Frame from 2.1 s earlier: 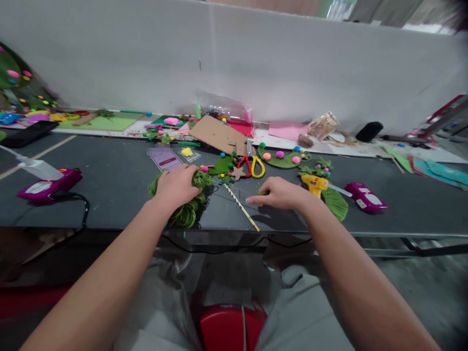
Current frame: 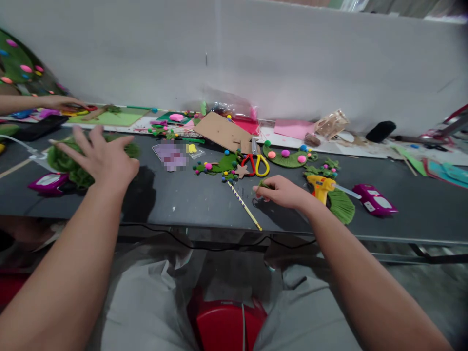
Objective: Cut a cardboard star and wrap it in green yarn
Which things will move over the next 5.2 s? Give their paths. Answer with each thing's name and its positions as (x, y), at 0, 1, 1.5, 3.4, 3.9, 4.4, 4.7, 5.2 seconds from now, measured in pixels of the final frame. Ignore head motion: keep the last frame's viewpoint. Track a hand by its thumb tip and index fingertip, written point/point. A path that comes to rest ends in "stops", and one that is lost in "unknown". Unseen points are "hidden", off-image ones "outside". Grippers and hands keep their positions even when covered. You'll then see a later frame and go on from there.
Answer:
bundle of green yarn: (86, 161) (99, 158) stops
strand of green yarn: (262, 188) (254, 172) (275, 170) (256, 176) (258, 176) (258, 176) (246, 178) (246, 181)
left hand: (139, 150)/(134, 143) (226, 161)/(229, 167) (213, 150)/(218, 156) (237, 169)/(234, 184) (240, 169)/(236, 183) (239, 172)/(235, 184) (242, 175)/(238, 185) (238, 170)/(236, 182)
right hand: (253, 189)/(261, 200) (255, 168)/(255, 175) (270, 174)/(278, 179) unknown

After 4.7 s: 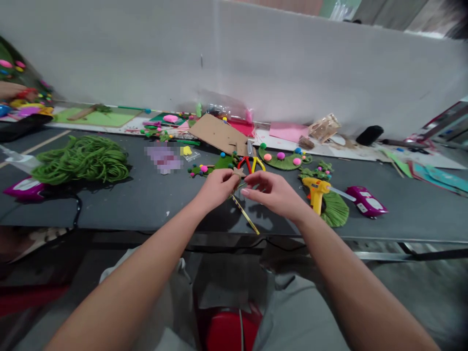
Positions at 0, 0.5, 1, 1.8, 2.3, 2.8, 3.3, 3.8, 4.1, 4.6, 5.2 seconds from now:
strand of green yarn: (244, 182) (242, 185) (249, 181) (247, 192) (266, 180) stops
small cardboard star: (238, 173) (238, 173) (238, 173) (241, 172) (260, 175) (248, 182) (239, 183) (231, 187) stops
yellow hot glue gun: (317, 187) (317, 187) (317, 187) (317, 187) (317, 187) (294, 183) (293, 171) (281, 174) (270, 186) (260, 193) (261, 192)
left hand: (239, 178)/(234, 188) (234, 173)/(232, 186) (230, 176)/(228, 188) (241, 177)/(233, 175) (257, 179)/(253, 184) (246, 187)/(240, 191) (238, 186)/(231, 191) (227, 187)/(222, 194) stops
right hand: (241, 197)/(242, 188) (246, 178)/(248, 184) (264, 162)/(269, 174) (262, 189)/(253, 188) unknown

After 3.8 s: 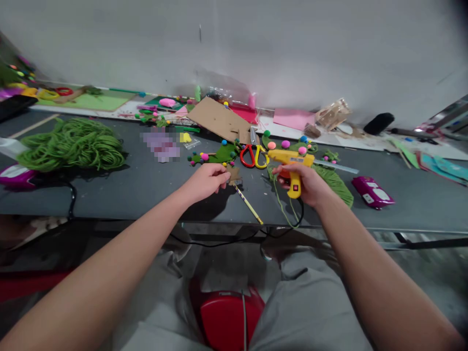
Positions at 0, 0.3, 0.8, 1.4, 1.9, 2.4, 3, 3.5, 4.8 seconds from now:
yellow hot glue gun: (292, 161) (279, 174) (267, 181) stops
right hand: (283, 169)/(281, 170) (266, 181)/(269, 187) (258, 192)/(259, 193) (257, 189)/(264, 194) (255, 190)/(262, 193) (255, 189)/(260, 193) (255, 188)/(255, 188) stops

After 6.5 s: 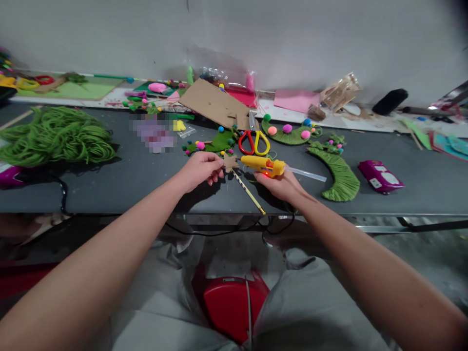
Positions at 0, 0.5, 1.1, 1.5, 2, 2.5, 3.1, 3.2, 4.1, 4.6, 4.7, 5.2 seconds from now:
strand of green yarn: (272, 156) (272, 156) (272, 156) (272, 156) (272, 156) (268, 167) (280, 180) (281, 182) (275, 186) (278, 180) (278, 181) (277, 186)
small cardboard star: (230, 163) (229, 163) (230, 161) (230, 161) (231, 163) (233, 162) (235, 157) (236, 156) (243, 153) (242, 161) (244, 163) (249, 170)
yellow hot glue gun: (266, 166) (267, 166) (300, 148) (305, 151) stops
left hand: (223, 164)/(223, 170) (225, 164)/(222, 170) (226, 162)/(222, 169) (226, 163)/(222, 170) (226, 163)/(222, 170) (229, 164)/(225, 169) (229, 161)/(228, 166) (230, 160)/(230, 165) (240, 154)/(232, 142) (241, 166)/(244, 165) (242, 168)/(247, 165) (250, 172)/(254, 168)
right hand: (255, 175)/(253, 175) (256, 174)/(252, 172) (284, 156)/(285, 165) (290, 155)/(291, 160) (302, 176)/(312, 188) (269, 170)/(263, 166) (263, 166)/(262, 156) (266, 164)/(263, 154) (250, 156)/(250, 161) (266, 153)/(260, 152) (266, 153)/(259, 153) (259, 161)/(251, 163)

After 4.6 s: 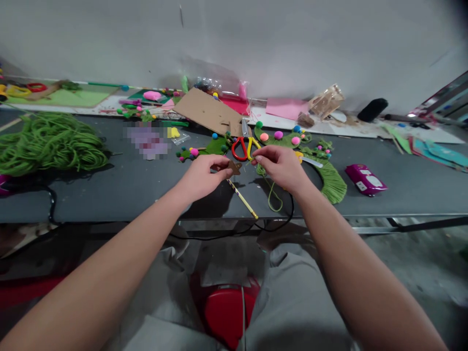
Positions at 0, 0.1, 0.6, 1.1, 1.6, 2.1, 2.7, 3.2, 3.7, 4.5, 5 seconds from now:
strand of green yarn: (270, 185) (270, 186) (269, 191) (269, 192) (268, 192) (268, 193) (268, 193) (268, 194) (239, 167) (237, 164) (259, 193)
small cardboard star: (235, 168) (236, 169) (241, 176) (241, 176) (241, 176) (241, 177) (241, 179) (240, 183) (233, 171) (228, 161) (232, 167)
left hand: (233, 172)/(237, 171) (234, 174)/(239, 171) (242, 178)/(246, 174) (244, 180)/(245, 174) (243, 180)/(241, 171) (243, 181)/(240, 172) (242, 183)/(239, 174) (240, 184)/(238, 176) (236, 174)/(237, 169) (230, 165)/(228, 157) (236, 174)/(235, 167)
right hand: (257, 159)/(252, 159) (257, 159)/(250, 160) (250, 167)/(243, 169) (249, 168)/(242, 169) (248, 169)/(242, 168) (246, 170)/(240, 168) (244, 171)/(238, 170) (241, 172)/(240, 168) (239, 167)/(232, 166) (240, 168)/(237, 171) (235, 160)/(233, 164)

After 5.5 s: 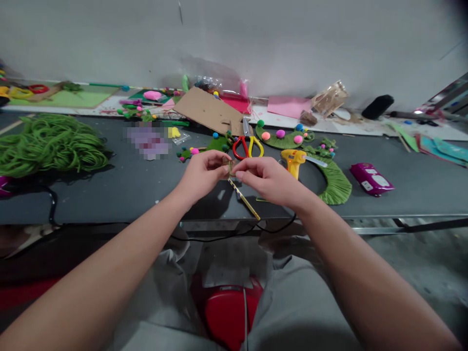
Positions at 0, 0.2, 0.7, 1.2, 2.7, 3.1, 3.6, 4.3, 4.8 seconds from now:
strand of green yarn: (259, 198) (263, 196) (268, 196) (267, 193) (263, 163) (264, 163) (263, 163) (239, 185) (236, 180)
small cardboard star: (230, 169) (229, 164) (231, 163) (238, 177) (235, 181) (237, 178) (238, 187) (234, 190) (232, 182)
left hand: (236, 171)/(232, 163) (232, 166)/(227, 157) (231, 165)/(226, 155) (240, 179)/(239, 169) (233, 179)/(229, 167) (233, 177)/(231, 165) (234, 185)/(235, 172) (233, 191)/(232, 174) (230, 181)/(230, 171)
right hand: (237, 175)/(234, 180) (246, 173)/(243, 179) (252, 169)/(249, 173) (249, 173)/(251, 178) (246, 184)/(246, 189) (249, 184)/(246, 189) (246, 185)/(244, 189) (239, 181)/(240, 186) (242, 182)/(240, 184)

